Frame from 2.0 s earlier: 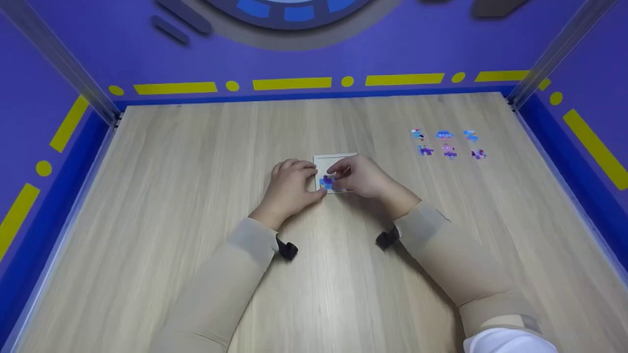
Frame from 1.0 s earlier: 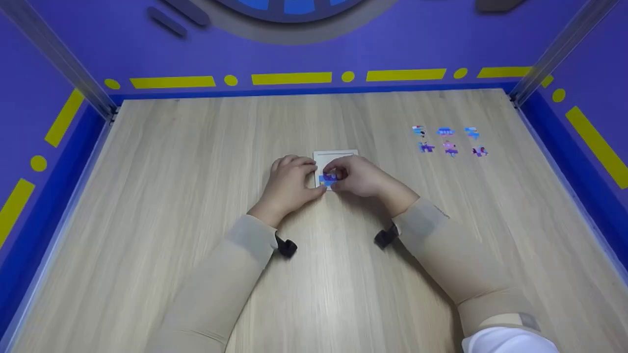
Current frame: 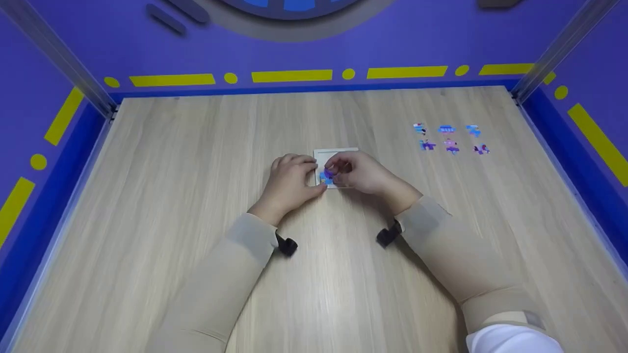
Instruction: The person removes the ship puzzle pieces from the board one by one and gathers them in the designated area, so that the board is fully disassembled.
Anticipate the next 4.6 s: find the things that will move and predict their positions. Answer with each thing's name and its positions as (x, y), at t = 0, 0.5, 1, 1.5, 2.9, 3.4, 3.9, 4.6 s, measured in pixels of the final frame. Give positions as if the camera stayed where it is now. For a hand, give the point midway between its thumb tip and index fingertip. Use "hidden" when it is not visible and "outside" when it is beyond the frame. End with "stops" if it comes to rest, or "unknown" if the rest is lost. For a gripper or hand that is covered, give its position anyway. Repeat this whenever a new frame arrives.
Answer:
blue and purple corner puzzle piece: (327, 177) (327, 177) (327, 177) (327, 177) (343, 155) (374, 154) (428, 147) (435, 158)
right hand: (334, 178) (334, 178) (334, 178) (335, 175) (350, 154) (382, 153) (436, 147) (440, 155)

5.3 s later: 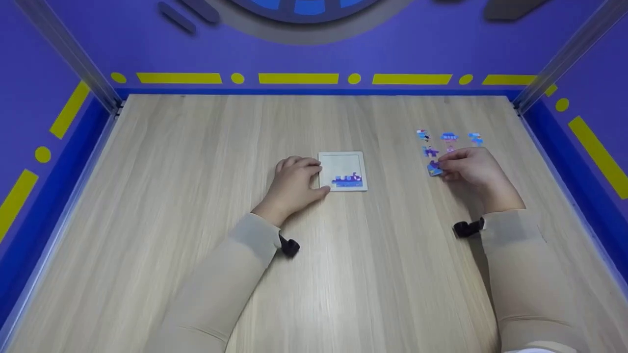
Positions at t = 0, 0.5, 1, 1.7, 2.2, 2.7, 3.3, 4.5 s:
right hand: (442, 166) (442, 167) (442, 165) (418, 156) (375, 154) (355, 166) (348, 178) (348, 186)

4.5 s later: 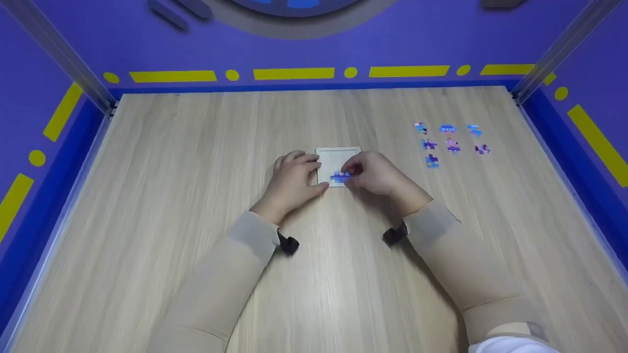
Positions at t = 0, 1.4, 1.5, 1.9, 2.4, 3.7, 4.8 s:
wide ship hull puzzle piece: (339, 177) (340, 177) (340, 177) (341, 177) (342, 172) (344, 157) (388, 151)
right hand: (347, 182) (351, 180) (351, 180) (351, 179) (352, 175) (356, 160) (399, 150)

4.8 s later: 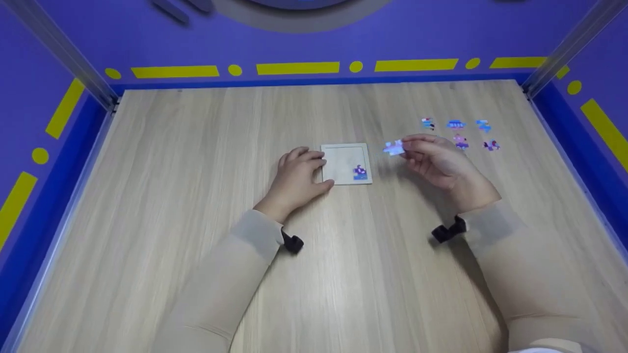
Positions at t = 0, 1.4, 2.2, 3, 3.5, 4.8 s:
wide ship hull puzzle piece: (394, 148) (461, 145) (463, 150) (468, 158) stops
right hand: (406, 146) (475, 148) (478, 150) (479, 156) (477, 158) (473, 154)

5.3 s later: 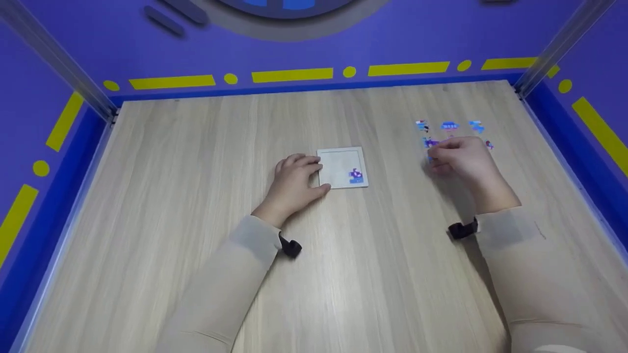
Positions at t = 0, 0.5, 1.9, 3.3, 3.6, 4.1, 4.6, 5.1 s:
corner puzzle piece with life ring: (355, 176) (355, 176) (355, 176) (355, 177) (356, 177) (357, 176) (358, 170) (365, 159)
right hand: (433, 154) (392, 147) (363, 177) (363, 181) (364, 182) (365, 181) (365, 175) (372, 163)

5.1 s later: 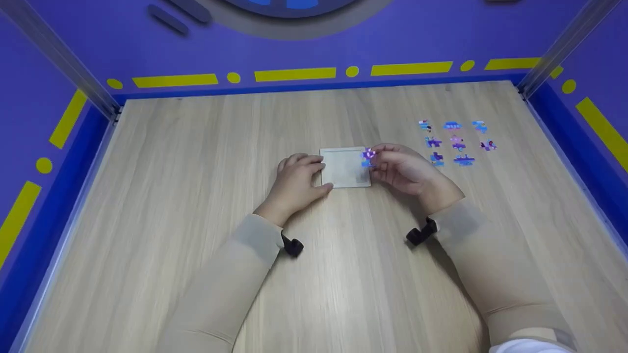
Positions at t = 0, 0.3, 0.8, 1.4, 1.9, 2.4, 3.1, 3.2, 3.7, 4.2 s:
corner puzzle piece with life ring: (368, 158) (369, 155) (393, 152) (456, 140) (473, 142) (490, 146) (496, 158) stops
right hand: (374, 162) (377, 157) (401, 154) (462, 141) (480, 143) (499, 146) (502, 159) (501, 160) stops

